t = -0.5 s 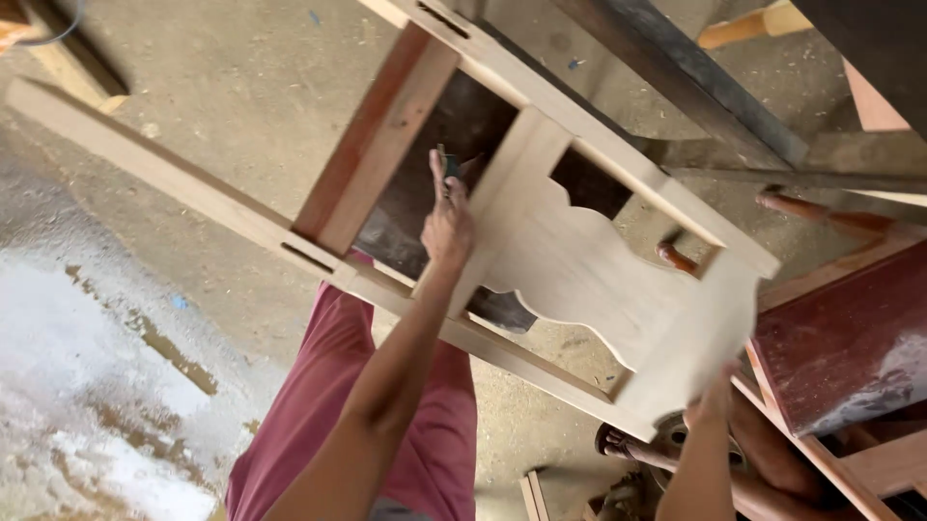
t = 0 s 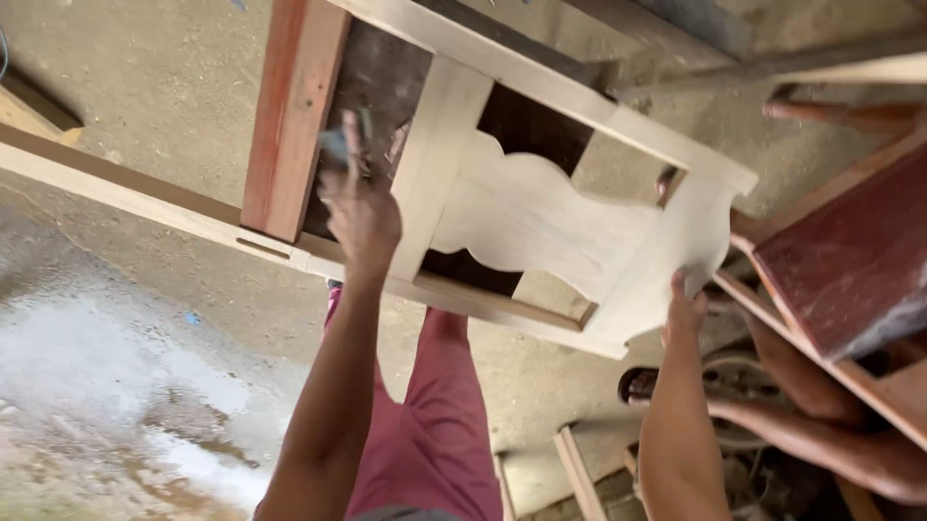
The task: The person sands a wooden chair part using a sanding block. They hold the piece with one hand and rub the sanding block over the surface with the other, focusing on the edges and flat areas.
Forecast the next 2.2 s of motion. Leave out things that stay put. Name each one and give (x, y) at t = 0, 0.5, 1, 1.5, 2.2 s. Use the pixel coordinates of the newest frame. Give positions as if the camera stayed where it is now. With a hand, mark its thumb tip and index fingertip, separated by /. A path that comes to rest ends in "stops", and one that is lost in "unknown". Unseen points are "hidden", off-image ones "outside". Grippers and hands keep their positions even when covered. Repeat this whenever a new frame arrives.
dark sanding block: (348, 140) (386, 223) (313, 235) (381, 239) (461, 102)
left hand: (373, 167)/(351, 125) (362, 212)/(373, 225) (281, 225)/(299, 216) (306, 176)/(315, 134) (338, 121)/(330, 71)
right hand: (671, 270)/(696, 290) (484, 248)/(486, 231) (331, 245)/(343, 232) (375, 232)/(373, 232) (413, 118)/(443, 91)

